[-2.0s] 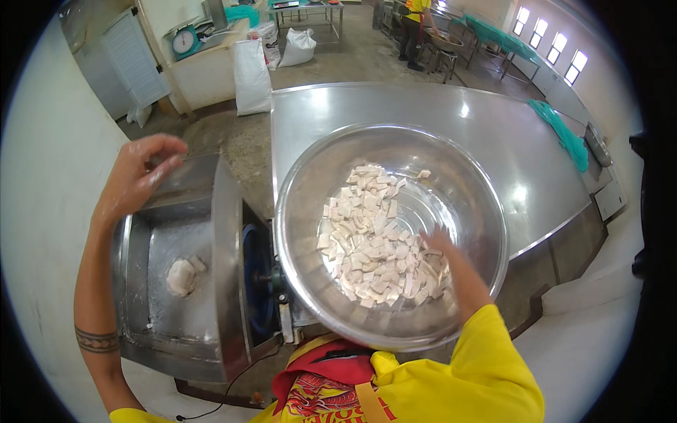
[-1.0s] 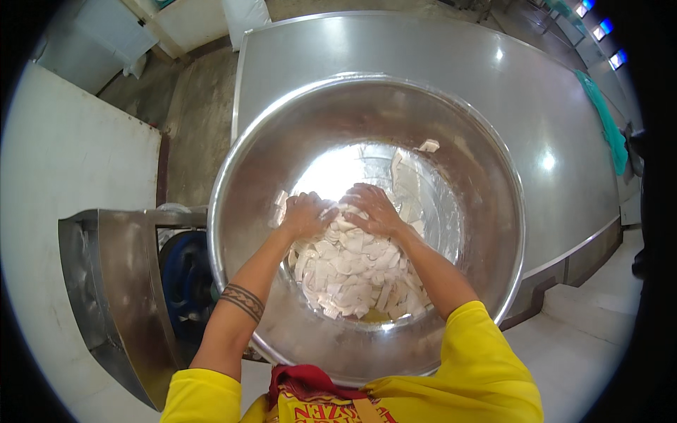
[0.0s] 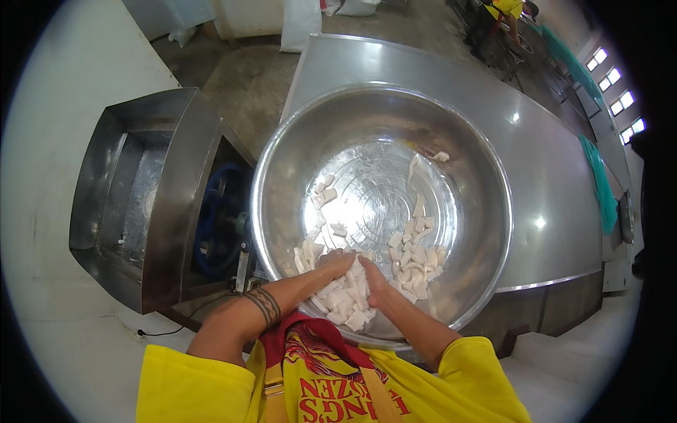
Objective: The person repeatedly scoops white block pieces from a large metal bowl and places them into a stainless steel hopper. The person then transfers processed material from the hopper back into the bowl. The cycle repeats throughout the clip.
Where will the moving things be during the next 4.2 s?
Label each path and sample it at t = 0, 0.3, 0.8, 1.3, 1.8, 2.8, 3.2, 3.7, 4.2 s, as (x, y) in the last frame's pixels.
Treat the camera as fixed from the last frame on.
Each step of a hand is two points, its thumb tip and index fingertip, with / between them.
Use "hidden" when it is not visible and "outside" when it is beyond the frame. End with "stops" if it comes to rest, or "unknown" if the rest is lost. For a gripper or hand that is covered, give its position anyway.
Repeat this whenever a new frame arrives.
handful of white block pieces: (347, 291) (357, 239) (406, 187) (434, 197) (164, 81) (162, 196) (162, 197) (165, 206) (152, 193)
left hand: (355, 250)/(341, 252) (362, 211)/(353, 219) (407, 156)/(398, 158) (448, 154)/(439, 161) (166, 30)/(188, 34) (136, 153)/(141, 153) (139, 166)/(147, 162) (139, 166)/(144, 167) (132, 151)/(140, 153)
right hand: (358, 255)/(339, 262) (370, 215)/(359, 213) (421, 162)/(399, 151) (466, 169)/(446, 149) (152, 29)/(155, 39) (150, 196)/(144, 184) (164, 200)/(168, 198) (165, 203)/(170, 200) (141, 230)/(132, 216)

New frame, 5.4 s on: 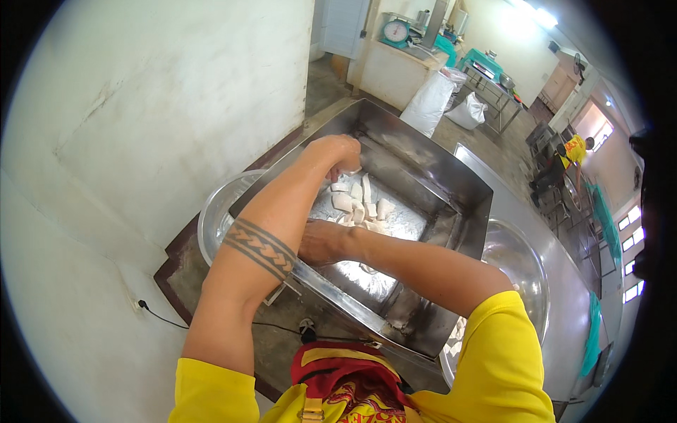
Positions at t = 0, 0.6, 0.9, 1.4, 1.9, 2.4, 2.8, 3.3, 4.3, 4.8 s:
handful of white block pieces: (358, 209) (360, 218) (360, 222) (348, 223) (346, 231) (364, 233) stops
handful of white block pieces: hidden hidden hidden hidden hidden (471, 319) (471, 319) (471, 319) (442, 366) (482, 331)
left hand: (346, 165)/(341, 170) (346, 199)/(361, 178) (345, 203)/(357, 180) (334, 195)/(339, 188) (335, 200)/(336, 201) (339, 205)/(344, 207) (516, 174)/(514, 171) (446, 266)/(444, 256) (447, 342)/(430, 344) (488, 317)/(478, 314)
right hand: (296, 251)/(284, 245) (370, 272)/(364, 274) (372, 222)/(372, 203) (374, 253)/(371, 244) (364, 229)/(361, 227) (519, 262)/(513, 250) (468, 338)/(474, 342) (479, 311)/(484, 303) (445, 346)/(434, 352) (484, 318)/(477, 313)

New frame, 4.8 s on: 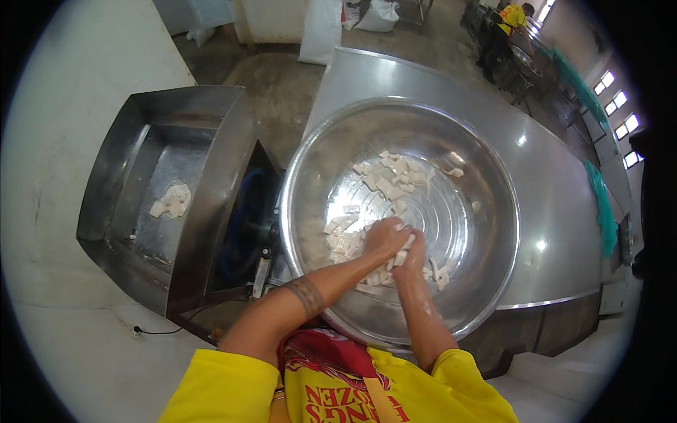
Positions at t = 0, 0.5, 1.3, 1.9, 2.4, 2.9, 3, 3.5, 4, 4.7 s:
handful of white block pieces: (400, 252) (439, 114) (163, 198) (145, 190) (165, 189) (170, 191) (165, 190) (151, 185) (167, 180) (173, 184)
left hand: (410, 229)/(401, 227) (434, 68)/(413, 69) (167, 142)/(166, 147) (159, 143)/(163, 146) (162, 144)/(166, 144) (162, 144)/(166, 145) (162, 144)/(167, 144) (157, 147)/(166, 148) (169, 162)/(176, 152) (168, 179)/(174, 180)
right hand: (414, 230)/(403, 225) (444, 64)/(423, 57) (190, 201)/(199, 202) (168, 231)/(151, 227) (194, 202)/(200, 200) (187, 188)/(197, 181) (194, 202)/(205, 195) (170, 242)/(156, 236) (191, 214)/(200, 211) (213, 187)/(221, 175)

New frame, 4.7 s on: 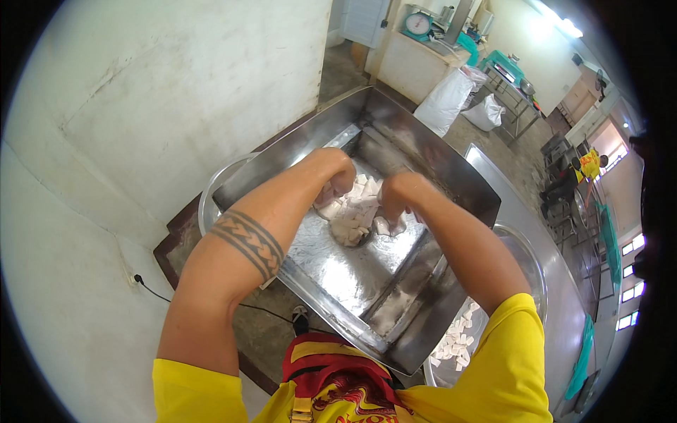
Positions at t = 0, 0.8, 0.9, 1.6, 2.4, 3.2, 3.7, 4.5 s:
handful of white block pieces: (355, 209) (347, 226) (347, 224) (350, 224) (351, 229) (358, 239) (348, 226) (348, 226)
left hand: (334, 193)/(330, 193) (333, 188)/(329, 194) (332, 179)/(328, 185) (345, 205)/(341, 206) (340, 210)/(349, 217) (337, 169)/(329, 176) (342, 174)/(330, 182) (341, 178)/(328, 184)
right hand: (390, 236)/(394, 226) (364, 221)/(361, 212) (366, 217)/(364, 212) (370, 215)/(369, 206) (381, 204)/(382, 206) (348, 247)/(339, 240) (359, 251)/(359, 252) (360, 238)/(358, 242)

